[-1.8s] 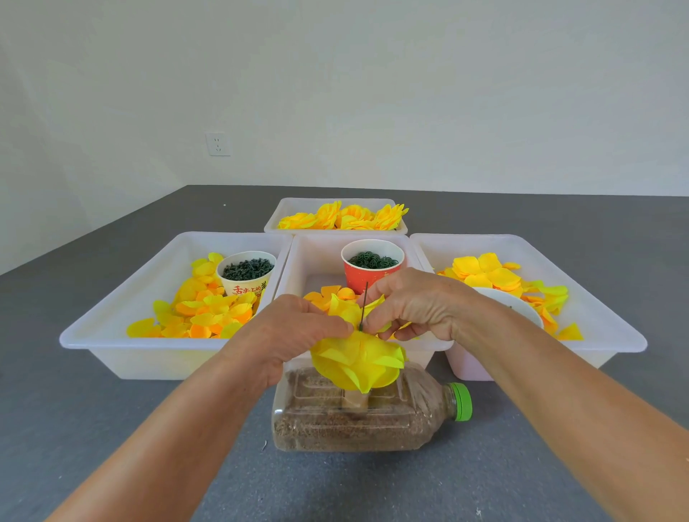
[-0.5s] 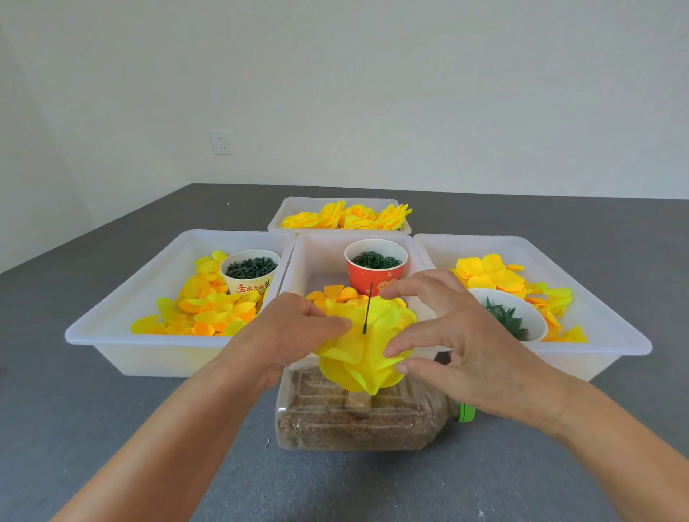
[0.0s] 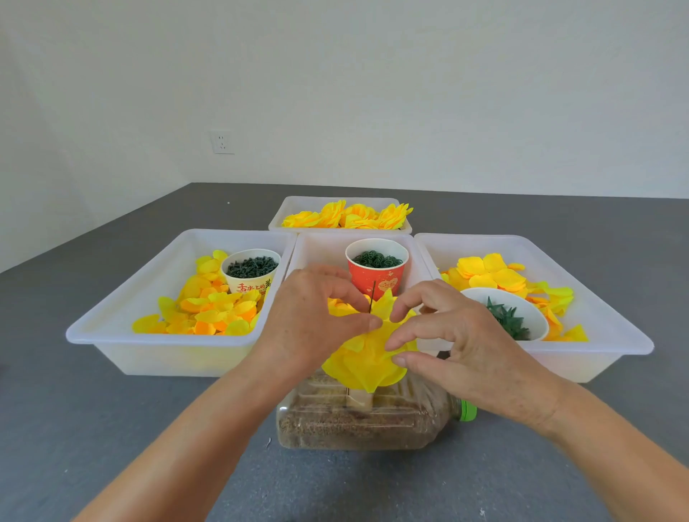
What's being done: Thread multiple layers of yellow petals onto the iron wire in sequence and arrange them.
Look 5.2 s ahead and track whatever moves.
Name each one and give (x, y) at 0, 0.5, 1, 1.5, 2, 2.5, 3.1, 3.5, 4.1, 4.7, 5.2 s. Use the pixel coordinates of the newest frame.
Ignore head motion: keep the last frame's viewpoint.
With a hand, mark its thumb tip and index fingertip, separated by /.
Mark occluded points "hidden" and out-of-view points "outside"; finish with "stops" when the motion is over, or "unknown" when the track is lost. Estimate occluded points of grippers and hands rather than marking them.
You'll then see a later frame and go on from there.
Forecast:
yellow fabric flower on wire: (367, 350) (367, 352) (365, 352) (368, 353) (365, 363) stops
yellow four-lobed petal layer: hidden hidden hidden hidden hidden hidden hidden hidden (466, 270) (470, 259) (470, 221)
left hand: (381, 322)/(374, 310) (376, 320)/(374, 321) (371, 331)/(371, 325) (372, 335)/(370, 327) (369, 336)/(375, 331) (376, 338)/(378, 332) (371, 338)/(366, 342) (372, 338)/(370, 341) (377, 342)/(374, 341) (375, 339)/(371, 338) (372, 339)/(373, 338)
right hand: (392, 362)/(383, 355) (394, 360)/(390, 359) (394, 364)/(390, 361) (379, 320)/(374, 316) (357, 344)/(359, 331) (367, 339)/(366, 332) (368, 338)/(374, 335) (393, 317)/(392, 320) (457, 284)/(457, 267) (470, 245)/(480, 239) (465, 213)/(473, 216)

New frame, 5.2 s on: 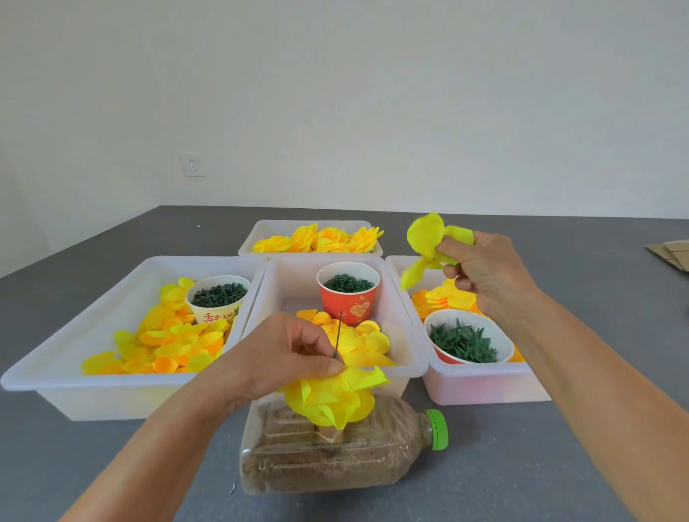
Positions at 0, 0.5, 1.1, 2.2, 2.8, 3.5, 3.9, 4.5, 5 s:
yellow four-lobed petal layer: (433, 248) (379, 282) (342, 291) (345, 309) (345, 307) (345, 321) stops
left hand: (339, 371)/(339, 371) (353, 345)/(343, 356) (317, 291)/(324, 281) (315, 284)/(312, 282) (319, 298)/(310, 295) (320, 306)/(324, 306) (320, 306)/(327, 307) (321, 307)/(325, 308) (315, 299)/(328, 309)
right hand: (428, 239)/(435, 242) (382, 262)/(384, 274) (367, 250)/(353, 273) (338, 301)/(326, 287) (341, 299)/(339, 287) (335, 309)/(328, 298) (336, 311)/(321, 292) (336, 315)/(323, 296) (334, 318)/(330, 299)

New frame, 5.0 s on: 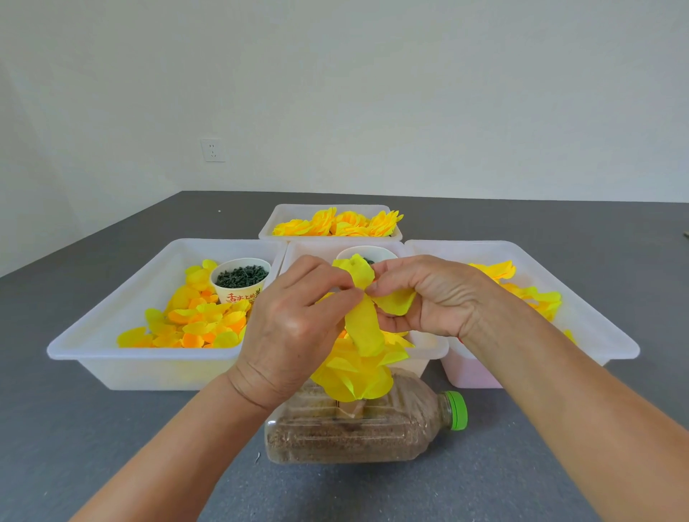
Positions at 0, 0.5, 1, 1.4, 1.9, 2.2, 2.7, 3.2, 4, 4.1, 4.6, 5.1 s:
yellow four-lobed petal layer: (367, 300) (367, 303) (367, 317) (368, 325) (366, 337) (366, 340) (366, 349) (361, 357) (361, 368) stops
left hand: (339, 278)/(351, 288) (342, 281)/(351, 295) (346, 303)/(350, 300) (341, 316)/(349, 311) (338, 328)/(347, 328) (340, 328)/(347, 333) (321, 354)/(343, 355) (359, 335)/(346, 345) (363, 344)/(351, 351) (361, 344)/(353, 346) (367, 341)/(359, 347) (367, 339)/(359, 348)
right hand: (356, 297)/(353, 279) (357, 298)/(353, 281) (356, 305)/(347, 285) (362, 315)/(351, 299) (359, 333)/(350, 311) (357, 336)/(350, 313) (355, 344)/(348, 317) (351, 342)/(351, 321) (351, 343)/(345, 337) (352, 342)/(347, 336) (355, 345)/(354, 341) (360, 340)/(353, 337)

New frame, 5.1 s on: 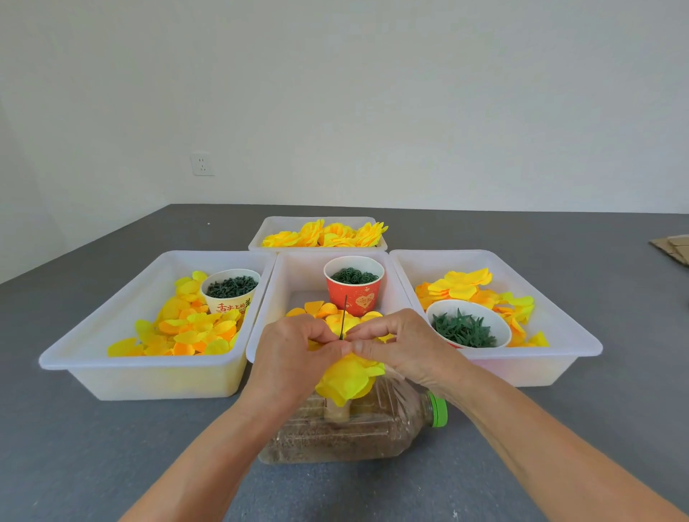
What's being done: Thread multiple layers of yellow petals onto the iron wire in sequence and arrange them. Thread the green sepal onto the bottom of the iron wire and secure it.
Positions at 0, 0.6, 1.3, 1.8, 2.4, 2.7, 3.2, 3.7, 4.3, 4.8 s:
yellow fabric flower on wire: (348, 377) (354, 369) (351, 368) (350, 366) (344, 360) (338, 359) stops
green star-shaped sepal: hidden hidden hidden (458, 299) (367, 282) (347, 283) (347, 294) (346, 303) (345, 314) (340, 329)
left hand: (352, 342)/(345, 350) (350, 338)/(343, 350) (349, 337)/(343, 349) (351, 333)/(345, 348) (343, 328)/(339, 321) (339, 267)/(344, 289) (344, 286)/(340, 296) (342, 293)/(343, 300) (344, 306)/(343, 312) (337, 313)/(332, 320)
right hand: (346, 343)/(340, 340) (452, 335)/(448, 323) (449, 329)/(453, 339) (463, 305)/(462, 290) (380, 291)/(368, 275) (358, 295)/(347, 272) (346, 289)/(341, 285) (344, 296)/(340, 292) (342, 308)/(342, 305) (341, 332)/(333, 321)

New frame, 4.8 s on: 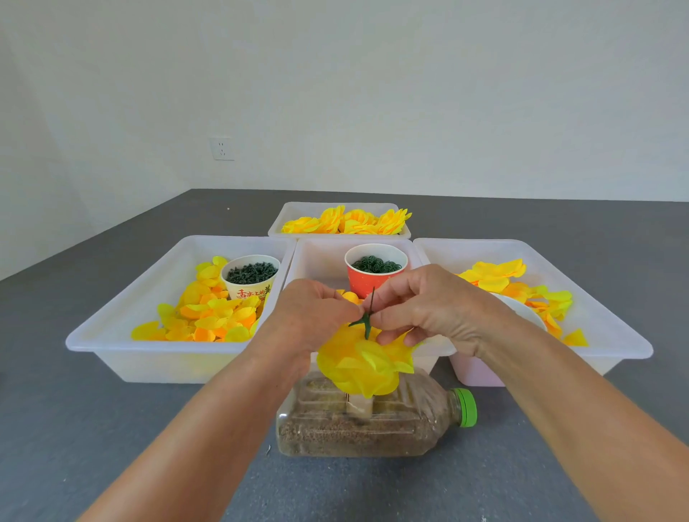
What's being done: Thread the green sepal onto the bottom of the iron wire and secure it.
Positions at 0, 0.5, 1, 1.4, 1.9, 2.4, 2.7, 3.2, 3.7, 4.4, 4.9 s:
yellow fabric flower on wire: (364, 360) (366, 364) (367, 366) (366, 367) (363, 368) (366, 368) (363, 368) (359, 372) stops
green star-shaped sepal: (365, 321) (365, 333) (364, 336) (364, 341) stops
left hand: (361, 304)/(356, 311) (364, 319)/(359, 324) (359, 325)/(355, 332) (359, 331)/(356, 337) (362, 336)/(366, 327) (359, 339)/(366, 338) (358, 341)/(364, 338) (373, 317)/(374, 316) (374, 315)/(369, 323) stops
right hand: (366, 324)/(357, 313) (360, 332)/(362, 328) (360, 337)/(361, 333) (358, 345)/(363, 341) (361, 343)/(363, 339) (361, 345)/(366, 344) (359, 343)/(367, 345) (348, 336)/(360, 342) (351, 344)/(361, 347) (356, 343)/(351, 336) (351, 339)/(351, 337)

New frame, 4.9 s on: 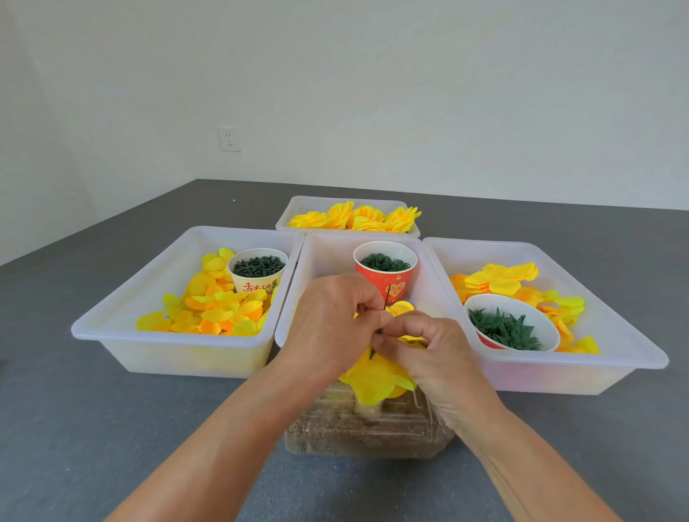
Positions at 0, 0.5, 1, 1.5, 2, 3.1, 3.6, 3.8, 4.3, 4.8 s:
left hand: (391, 313)/(384, 320) (388, 315)/(385, 322) (390, 316)/(396, 318) (389, 318)/(381, 326) (391, 317)/(380, 325) (374, 336)/(377, 336) (374, 337)/(371, 344) (376, 336)/(373, 344) (393, 366)/(391, 327) (382, 353)/(368, 338)
right hand: (363, 338)/(365, 336) (365, 343)/(369, 345) (361, 339)/(368, 338) (362, 339)/(371, 343) (364, 333)/(377, 352) (377, 343)/(379, 342) (377, 343)/(381, 352) (378, 341)/(382, 350) (371, 344)/(368, 337) (367, 348)/(375, 348)

